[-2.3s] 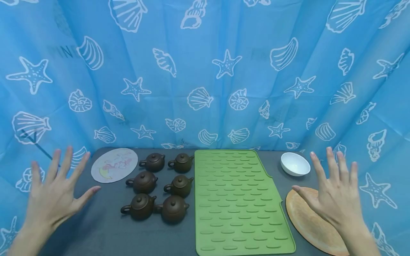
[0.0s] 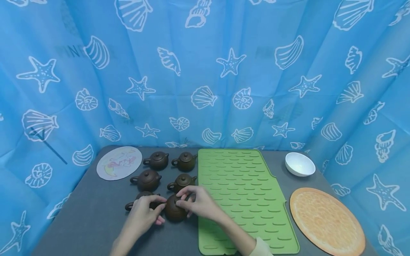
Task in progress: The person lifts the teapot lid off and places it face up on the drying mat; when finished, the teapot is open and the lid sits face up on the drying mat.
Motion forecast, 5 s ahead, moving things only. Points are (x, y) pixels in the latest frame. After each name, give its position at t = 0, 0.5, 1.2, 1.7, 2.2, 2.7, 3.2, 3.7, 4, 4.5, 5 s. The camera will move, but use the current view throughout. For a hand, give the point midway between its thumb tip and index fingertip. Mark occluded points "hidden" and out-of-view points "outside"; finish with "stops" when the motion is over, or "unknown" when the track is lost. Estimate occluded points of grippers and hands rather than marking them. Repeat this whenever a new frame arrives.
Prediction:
brown clay teapot lid: (176, 202) (178, 202) (179, 202) (180, 202) (190, 194) (203, 192) (210, 192) (210, 205) stops
right hand: (180, 201) (183, 202) (185, 203) (185, 201) (198, 193) (206, 187) (211, 192) (215, 203) (214, 206) (210, 208) (210, 199)

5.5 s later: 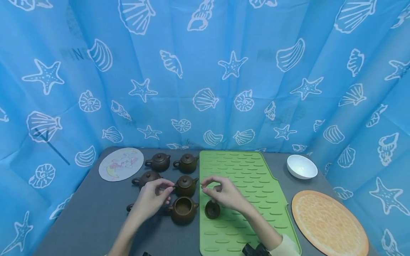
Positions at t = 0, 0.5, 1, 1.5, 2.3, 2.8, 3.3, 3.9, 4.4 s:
brown clay teapot lid: (184, 181) (184, 181) (183, 181) (183, 181) (185, 181) (196, 183) (210, 185) (226, 193) (232, 207)
right hand: (206, 188) (193, 180) (186, 180) (186, 180) (190, 179) (202, 181) (214, 179) (228, 191) (235, 205)

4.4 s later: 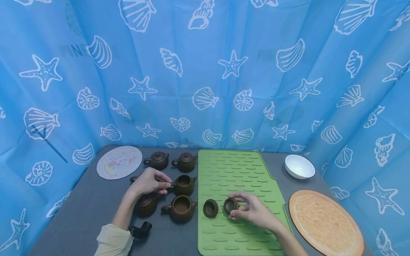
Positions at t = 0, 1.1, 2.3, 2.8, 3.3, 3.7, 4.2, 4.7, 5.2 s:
brown clay teapot lid: (186, 157) (186, 157) (186, 157) (185, 157) (185, 157) (185, 157) (194, 159) (207, 171) (227, 184)
left hand: (175, 184) (175, 184) (176, 168) (177, 159) stops
right hand: (233, 204) (230, 208) (207, 171) (192, 157) (188, 156) (189, 155) (200, 158) (212, 167) (229, 183)

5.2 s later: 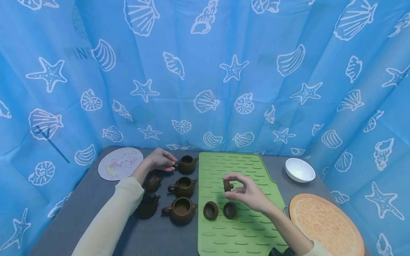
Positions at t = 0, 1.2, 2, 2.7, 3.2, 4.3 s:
brown clay teapot lid: (227, 186) (249, 210) stops
left hand: (179, 162) (179, 162) (180, 161) (168, 157) (152, 158) (150, 161)
right hand: (229, 185) (253, 208) (250, 208) (237, 187) (210, 170) (167, 153)

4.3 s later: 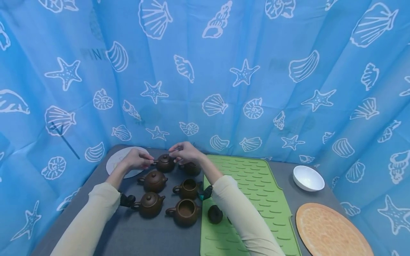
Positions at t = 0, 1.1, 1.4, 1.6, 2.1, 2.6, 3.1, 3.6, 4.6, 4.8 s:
brown clay teapot lid: (165, 158) (164, 158) (165, 156) (171, 157) (193, 163) (213, 175) (217, 187) (215, 191) stops
right hand: (174, 154) (168, 156) (169, 154) (173, 154) (196, 158) (215, 173) (219, 185) (218, 190) stops

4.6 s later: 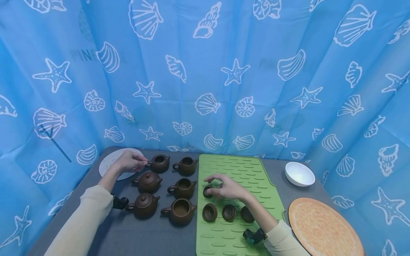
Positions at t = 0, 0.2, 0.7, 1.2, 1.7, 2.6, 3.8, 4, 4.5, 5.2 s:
brown clay teapot lid: (148, 177) (148, 177) (148, 177) (148, 177) (148, 177) (147, 178) (202, 183) (212, 183) (227, 188) (226, 191)
left hand: (151, 162) (149, 163) (140, 167) (139, 174) (139, 178) stops
right hand: (210, 186) (210, 186) (201, 180) (179, 176) (156, 173) (151, 175) (207, 176) (216, 179) (230, 186) (231, 189)

